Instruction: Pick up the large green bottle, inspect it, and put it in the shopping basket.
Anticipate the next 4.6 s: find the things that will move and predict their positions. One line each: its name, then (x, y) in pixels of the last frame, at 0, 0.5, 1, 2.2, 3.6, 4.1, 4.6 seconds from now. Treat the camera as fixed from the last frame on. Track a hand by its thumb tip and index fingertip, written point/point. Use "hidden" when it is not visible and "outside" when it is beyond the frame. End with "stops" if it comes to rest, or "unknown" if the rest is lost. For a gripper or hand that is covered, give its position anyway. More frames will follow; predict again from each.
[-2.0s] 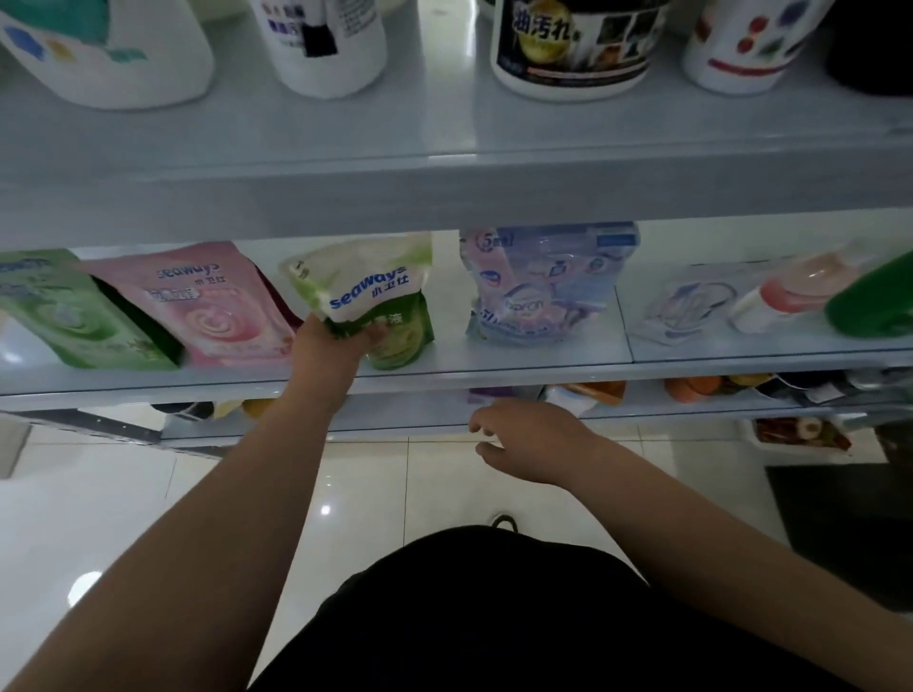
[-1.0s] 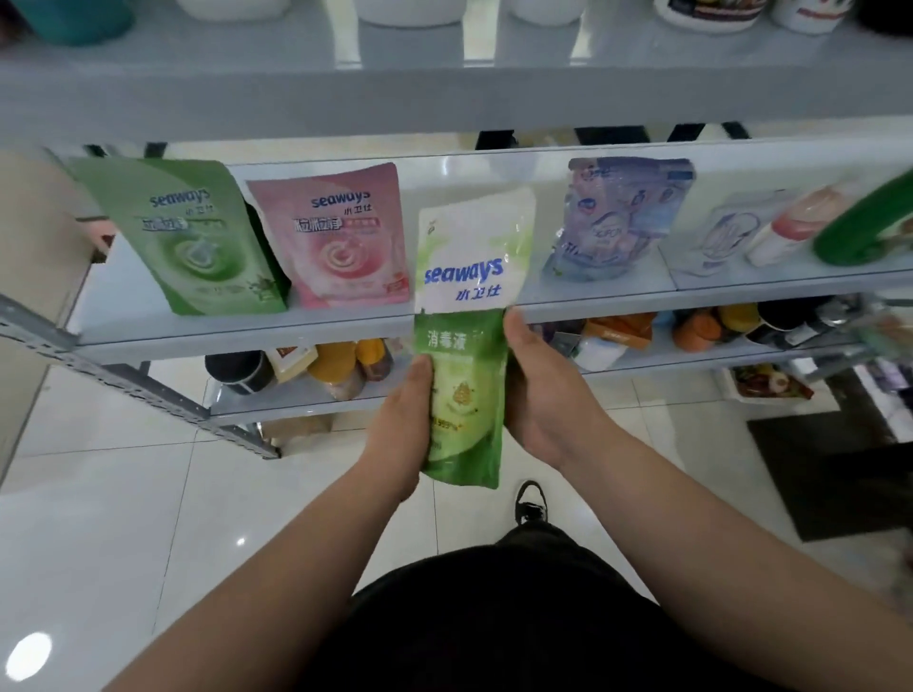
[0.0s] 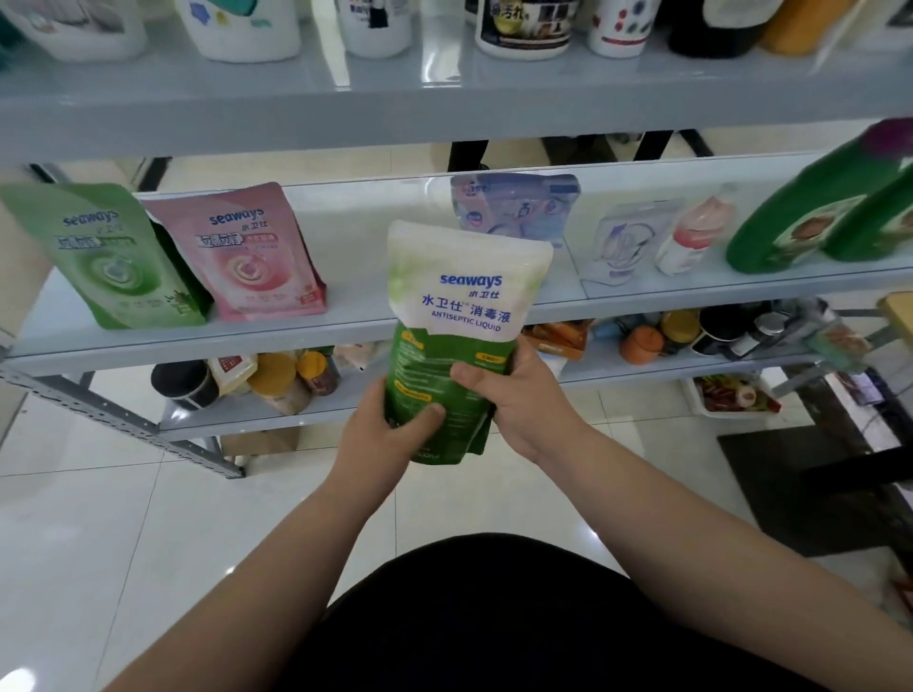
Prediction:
green and white Seaways refill pouch: (456, 340) (504, 374) (538, 368) (397, 289) (365, 236) stops
purple laundry pod bag: (516, 208) (516, 208) (516, 208) (516, 208) (516, 208) (518, 224) (538, 264)
left hand: (441, 408)/(419, 382) (485, 354)/(522, 394) (522, 389)/(538, 414) (383, 331)/(379, 312) (449, 335)/(438, 301) (503, 271)/(489, 254) (521, 315)/(508, 301)
right hand: (450, 376)/(459, 333) (515, 343)/(483, 358) (535, 365)/(563, 326) (419, 260)/(417, 256) (500, 322)/(498, 322) (582, 333)/(573, 330) (562, 322)/(559, 288)

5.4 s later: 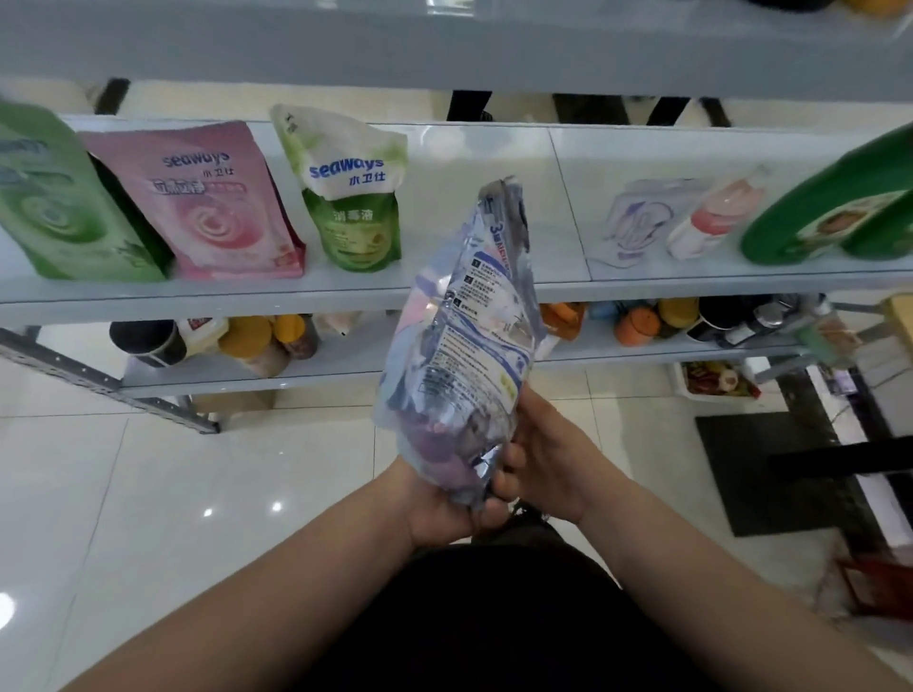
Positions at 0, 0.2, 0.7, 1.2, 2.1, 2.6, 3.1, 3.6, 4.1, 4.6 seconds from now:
purple laundry pod bag: (464, 350) (475, 384) (587, 382) (675, 380) (661, 339) (554, 264) (495, 197) (476, 201) stops
left hand: (496, 429)/(516, 446) (457, 424)/(500, 436) (520, 386)/(520, 397) (572, 389)/(569, 389) (594, 366)/(579, 361) (519, 321)/(504, 294) (433, 321)/(425, 279) (427, 332)/(428, 281) (491, 319)/(495, 287) (628, 256)/(600, 225)
right hand: (510, 383)/(466, 405) (517, 399)/(493, 369) (587, 376)/(565, 365) (652, 373)/(641, 356) (674, 355)/(651, 326) (577, 286)/(579, 273) (529, 219)/(529, 207) (507, 222)/(508, 204) (550, 298)/(552, 307) (671, 301)/(661, 295)

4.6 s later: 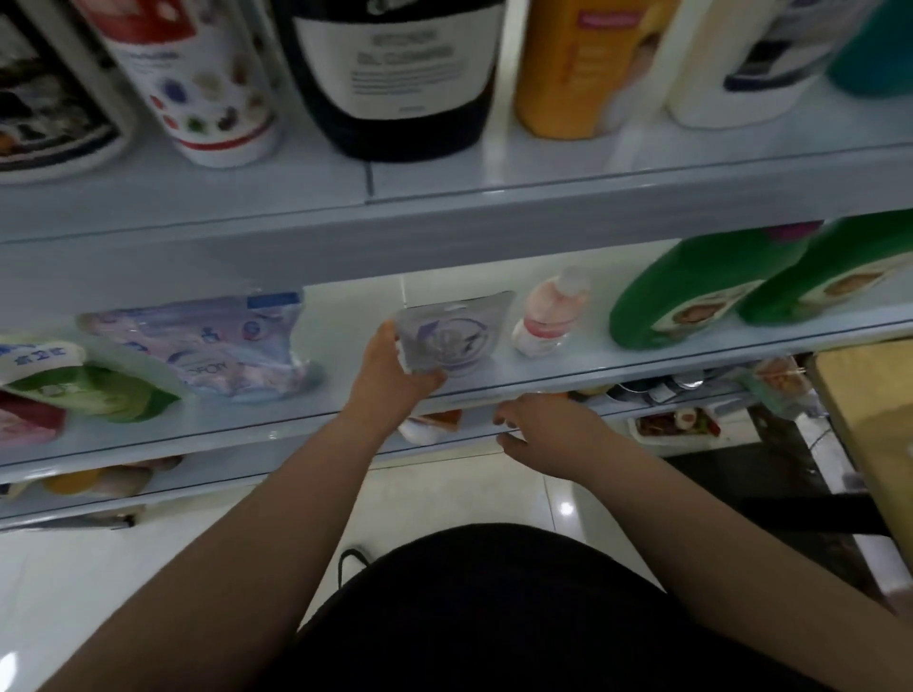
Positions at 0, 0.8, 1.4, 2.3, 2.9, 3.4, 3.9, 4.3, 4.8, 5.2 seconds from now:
small white and lilac pouch: (455, 335) (454, 430) (340, 544) (411, 597) (537, 533) (478, 484) (424, 354) (401, 341) stops
left hand: (445, 374)/(415, 335) (410, 443)/(419, 443) (296, 555)/(351, 546) (415, 651)/(437, 653) (493, 563)/(490, 524) (446, 515)/(445, 487) (371, 462)/(376, 401) (366, 462)/(376, 401) (451, 449)/(451, 408) (562, 350)/(515, 305)
right hand: (495, 430)/(493, 414) (484, 426)/(470, 416) (392, 536)/(392, 512) (414, 595)/(406, 570) (572, 515)/(570, 513) (514, 464)/(504, 455) (462, 344)/(457, 342) (437, 332)/(436, 333) (531, 432)/(530, 416) (619, 443)/(610, 423)

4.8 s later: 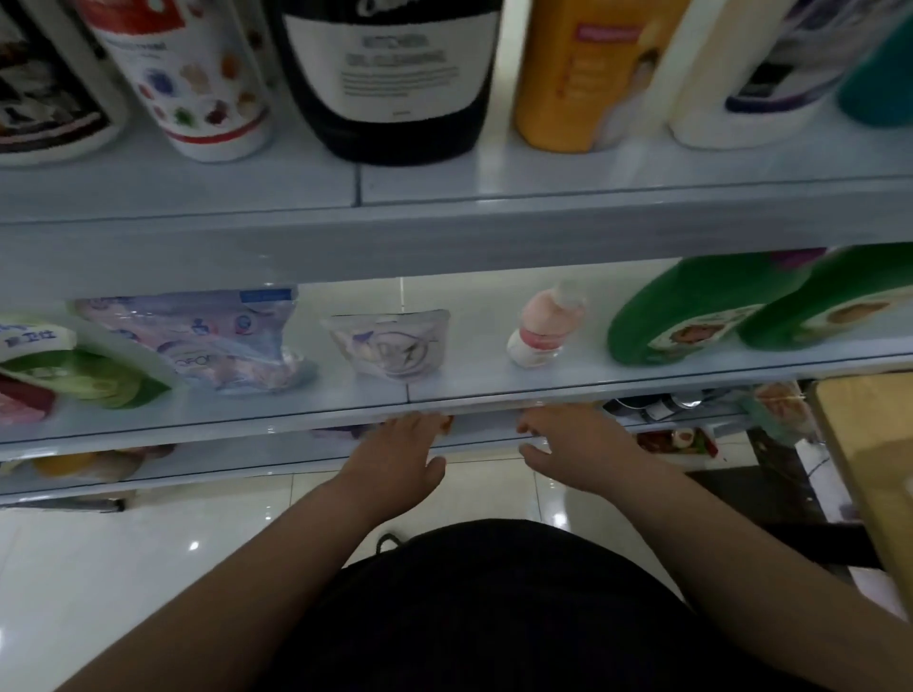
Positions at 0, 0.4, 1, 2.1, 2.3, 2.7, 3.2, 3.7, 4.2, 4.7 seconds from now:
small pink and white bottle: (546, 325) (544, 322) (588, 420) (515, 636) (537, 611) (593, 566) (651, 527) (605, 543) (529, 610) (545, 503)
left hand: (440, 456)/(443, 414) (558, 363)/(514, 314) (595, 422)/(558, 414) (495, 668)/(511, 598) (483, 577)/(552, 625) (564, 544)/(568, 541) (720, 558)/(635, 487) (647, 599)/(574, 517) (558, 677)/(513, 572) (541, 547)/(527, 483)
right hand: (521, 443)/(522, 427) (610, 461)/(602, 439) (621, 439)/(609, 417) (540, 598)/(531, 528) (580, 567)/(528, 542) (599, 485)/(583, 472) (669, 456)/(629, 457) (637, 457)/(656, 476) (562, 476)/(600, 533) (554, 502)/(561, 443)

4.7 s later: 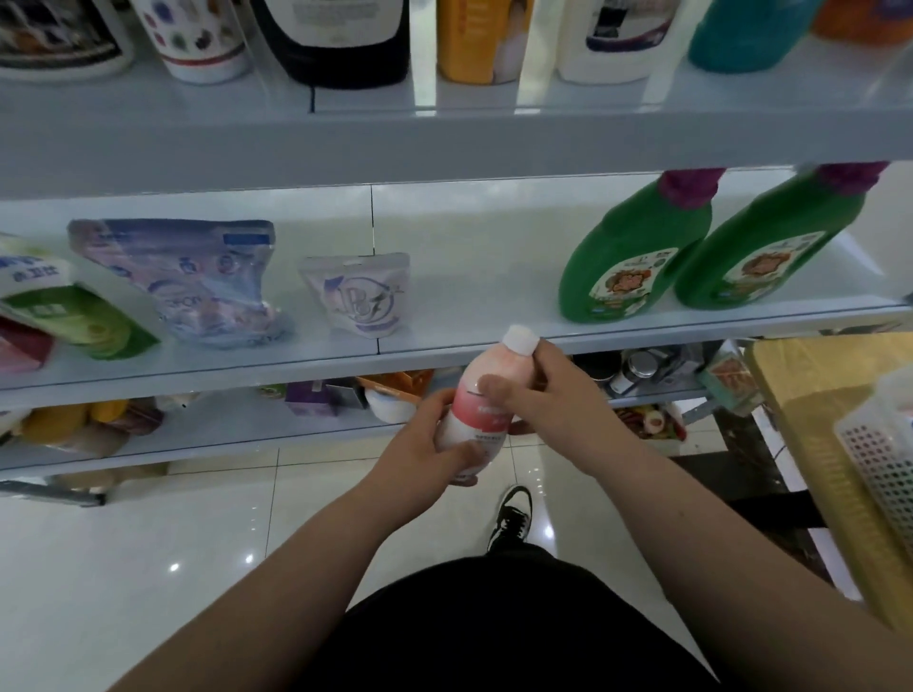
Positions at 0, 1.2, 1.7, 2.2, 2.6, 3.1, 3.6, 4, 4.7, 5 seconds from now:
small pink and white bottle: (485, 405) (476, 281) stops
large green detergent bottle: (632, 254) (632, 254) (632, 254) (638, 254) (656, 279) (636, 367) (642, 441) (673, 433) (733, 436) (707, 434)
magenta bottle cap: (689, 187) (689, 187) (689, 187) (699, 190) (743, 200) (700, 243) (681, 343) (789, 346) (908, 350) (906, 334)
left hand: (482, 444)/(472, 393) (430, 414)/(428, 368) (507, 456)/(511, 421) (627, 291)/(578, 232) (638, 316)/(609, 264) (598, 358)/(566, 345) (633, 390)/(666, 412) (612, 400)/(632, 401) (679, 385)/(790, 393) (647, 397)/(696, 411)
right hand: (483, 382)/(497, 350) (477, 306)/(500, 260) (582, 473)/(577, 455) (678, 398)/(662, 384) (699, 374)/(681, 353) (695, 380)/(686, 360) (704, 462)/(664, 452) (731, 454)/(694, 428) (790, 407)/(732, 373) (768, 417)/(711, 414)

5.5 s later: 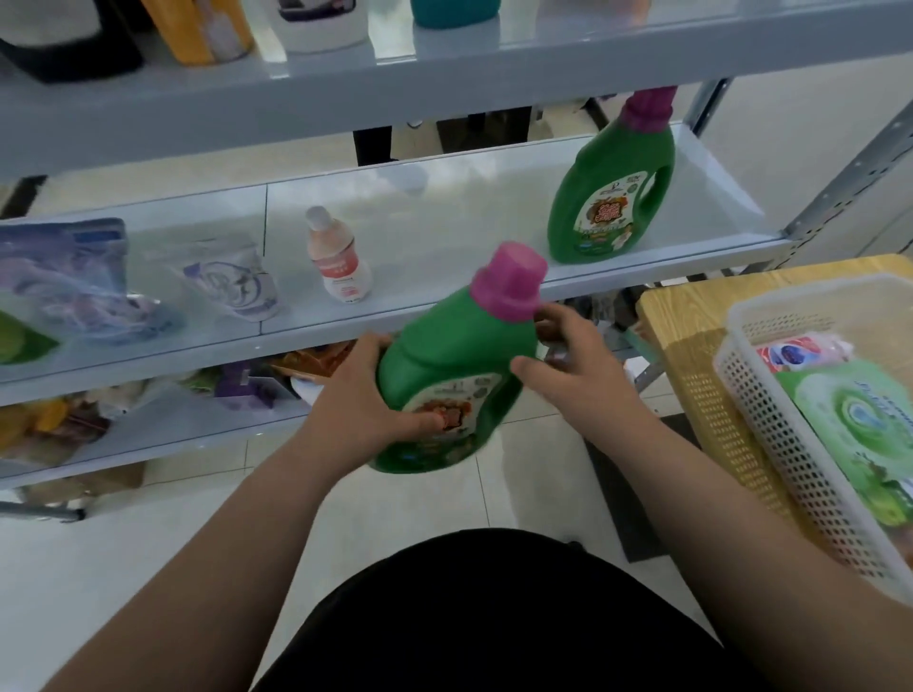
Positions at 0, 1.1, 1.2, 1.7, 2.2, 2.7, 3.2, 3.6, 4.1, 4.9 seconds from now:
large green detergent bottle: (449, 378) (454, 408) (455, 411) (455, 410) (451, 404) (429, 392) (440, 393) (448, 395) (445, 411) (440, 428)
magenta bottle cap: (509, 280) (520, 358) (522, 365) (524, 363) (530, 355) (544, 321) (523, 354) (528, 357) (523, 363) (521, 396)
left hand: (446, 425)/(407, 357) (441, 464)/(406, 402) (441, 467)/(409, 403) (437, 463)/(406, 399) (435, 456)/(407, 396) (420, 446)/(392, 386) (417, 439)/(395, 376) (425, 441)/(402, 377) (414, 454)/(398, 382) (410, 469)/(391, 389)
right hand: (515, 360)/(518, 318) (505, 374)/(508, 318) (510, 360)/(511, 339) (511, 383)/(504, 325) (518, 371)/(512, 331) (542, 351)/(539, 300) (536, 380)/(503, 341) (538, 387)/(509, 347) (518, 393)/(500, 339) (520, 397)/(507, 366)

